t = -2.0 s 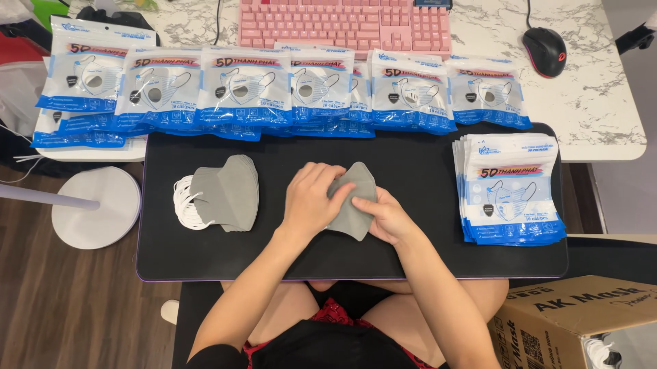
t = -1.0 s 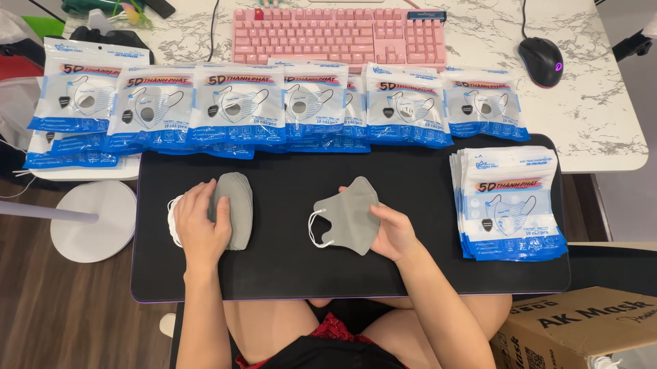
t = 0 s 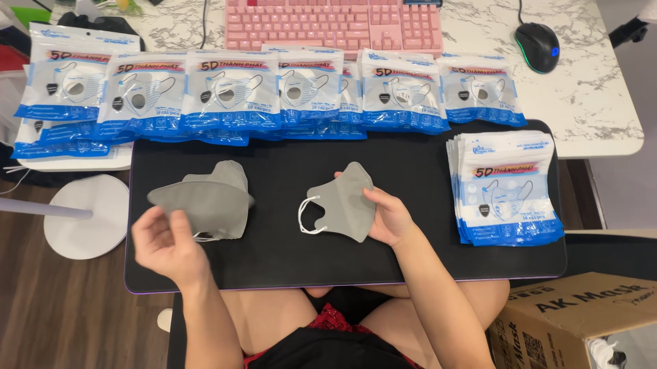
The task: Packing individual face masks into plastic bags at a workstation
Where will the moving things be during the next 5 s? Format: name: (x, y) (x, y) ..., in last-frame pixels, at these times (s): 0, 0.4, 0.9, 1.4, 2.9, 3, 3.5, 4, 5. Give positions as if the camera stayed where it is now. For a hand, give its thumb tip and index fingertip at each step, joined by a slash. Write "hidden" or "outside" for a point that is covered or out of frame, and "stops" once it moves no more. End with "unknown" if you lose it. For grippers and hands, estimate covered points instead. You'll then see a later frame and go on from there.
grey face mask: (203, 205) (350, 207) hidden hidden hidden hidden hidden hidden hidden
grey face mask: hidden (216, 201) (216, 201) (216, 201) (216, 201) (216, 201) (222, 198) (282, 202) (351, 205)
left hand: (178, 210)/(162, 211) (342, 192)/(344, 179) (340, 185)/(343, 176) (334, 190)/(337, 177) (217, 184)/(208, 169) (216, 184)/(207, 170) (214, 183)/(205, 179) (265, 193)/(255, 179) (343, 186)/(342, 173)
right hand: (364, 188)/(337, 176) (374, 180)/(346, 176) (357, 200)/(346, 186) (354, 201)/(344, 188) (348, 200)/(337, 185) (348, 200)/(337, 186) (349, 200)/(338, 185) (351, 198)/(339, 182) (353, 201)/(345, 190)

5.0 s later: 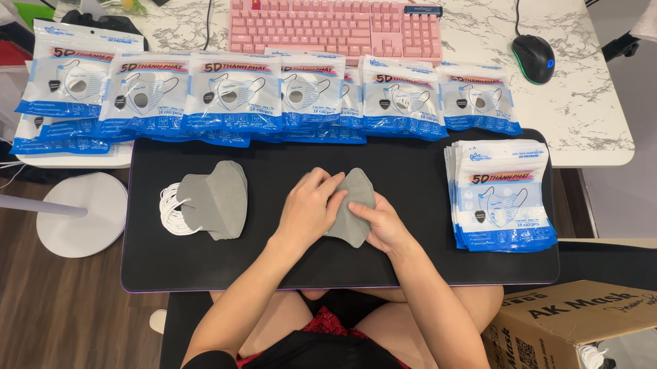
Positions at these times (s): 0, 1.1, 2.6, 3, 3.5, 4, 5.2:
grey face mask: (215, 200) (224, 197) (351, 209) hidden hidden hidden hidden
grey face mask: hidden hidden (215, 200) (215, 200) (215, 200) (224, 199) (352, 208)
left hand: (342, 189)/(342, 176) (216, 181)/(209, 171) (348, 188)/(347, 180) (348, 182)/(344, 177) (242, 175)/(237, 167) (215, 181)/(210, 174) (347, 182)/(347, 170)
right hand: (351, 204)/(344, 193) (344, 201)/(338, 189) (364, 185)/(346, 179) (353, 202)/(347, 190) (349, 199)/(344, 186) (349, 198)/(344, 186) (360, 191)/(349, 186)

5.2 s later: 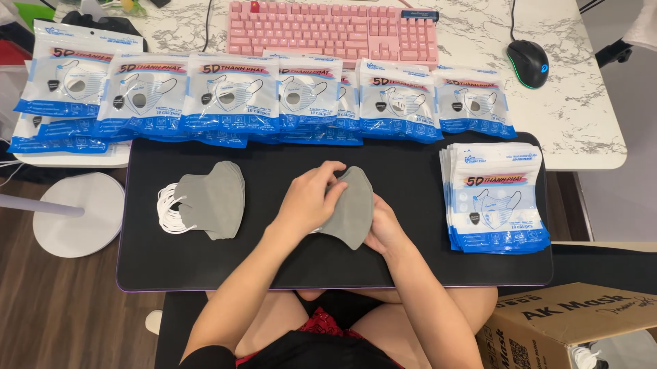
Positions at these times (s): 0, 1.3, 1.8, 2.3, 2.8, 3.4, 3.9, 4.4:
grey face mask: (212, 200) (212, 200) (212, 200) (218, 195) (213, 198) (343, 207) hidden hidden
left hand: (342, 182)/(343, 170) (214, 181)/(219, 169) (209, 183)/(208, 166) (213, 183)/(206, 169) (192, 190)/(186, 192) (336, 192)/(339, 179) (338, 190)/(338, 178) (235, 175)/(228, 165)
right hand: (355, 191)/(345, 186) (342, 199)/(337, 188) (342, 199)/(335, 188) (341, 199)/(334, 188) (343, 202)/(334, 185) (367, 182)/(344, 182) (346, 204)/(341, 192) (340, 199)/(336, 189)

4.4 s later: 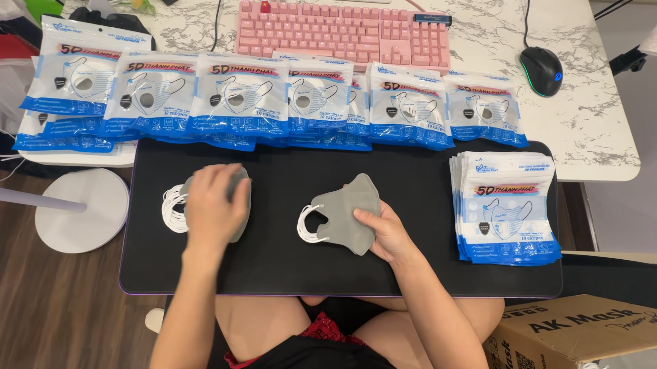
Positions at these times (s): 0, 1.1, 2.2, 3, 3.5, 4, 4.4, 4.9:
grey face mask: (220, 202) (230, 201) (264, 220) (355, 214) hidden hidden hidden hidden
left hand: (245, 178)/(239, 169) (223, 184)/(219, 178) (250, 191)/(251, 178) (352, 189)/(349, 182) (288, 181)/(281, 167) (222, 186)/(223, 174) (217, 188)/(215, 172) (217, 187)/(215, 174)

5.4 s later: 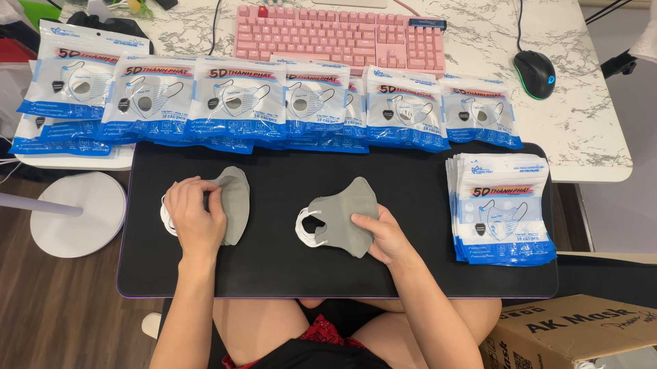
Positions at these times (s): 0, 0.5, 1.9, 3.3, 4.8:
grey face mask: (229, 204) (227, 207) (357, 218) hidden hidden
grey face mask: hidden hidden (219, 207) (229, 204) (356, 217)
left hand: (216, 186)/(213, 191) (197, 193)/(199, 193) (351, 196)/(342, 184) (225, 186)/(215, 178) (346, 199)/(348, 185)
right hand: (352, 215)/(344, 203) (352, 214)/(344, 201) (351, 216)/(349, 202) (349, 214)/(345, 202) (373, 192)/(352, 191)

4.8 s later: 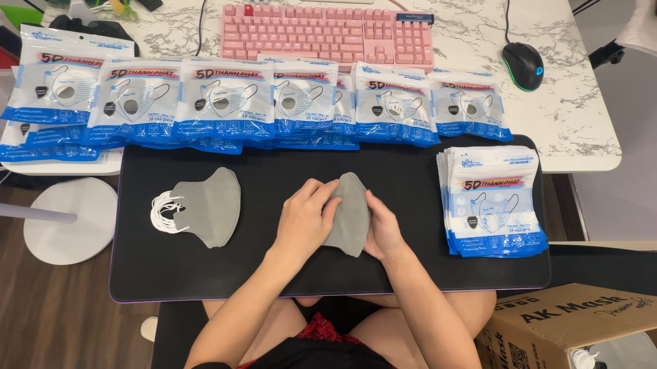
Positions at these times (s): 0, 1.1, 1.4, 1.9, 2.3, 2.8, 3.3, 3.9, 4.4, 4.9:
grey face mask: (208, 207) (208, 207) (208, 207) (208, 207) (212, 204) (225, 218) (346, 213) hidden hidden hidden
blue and white plastic mask bag: (495, 201) (495, 201) (495, 201) (495, 201) (495, 201) (495, 201) (495, 201) (495, 201) (498, 202) (480, 191)
left hand: (336, 196)/(337, 182) (258, 184)/(251, 166) (213, 189)/(207, 176) (212, 189)/(205, 172) (214, 188)/(207, 185) (200, 205)/(192, 197) (336, 196)/(338, 182) (347, 191)/(343, 177) (472, 213)/(449, 196) (444, 198)/(444, 195)
right hand: (363, 189)/(342, 189) (342, 213)/(339, 199) (341, 213)/(337, 198) (341, 213)/(336, 198) (342, 213)/(337, 198) (343, 213)/(338, 199) (365, 188)/(342, 186) (340, 214)/(337, 198) stops

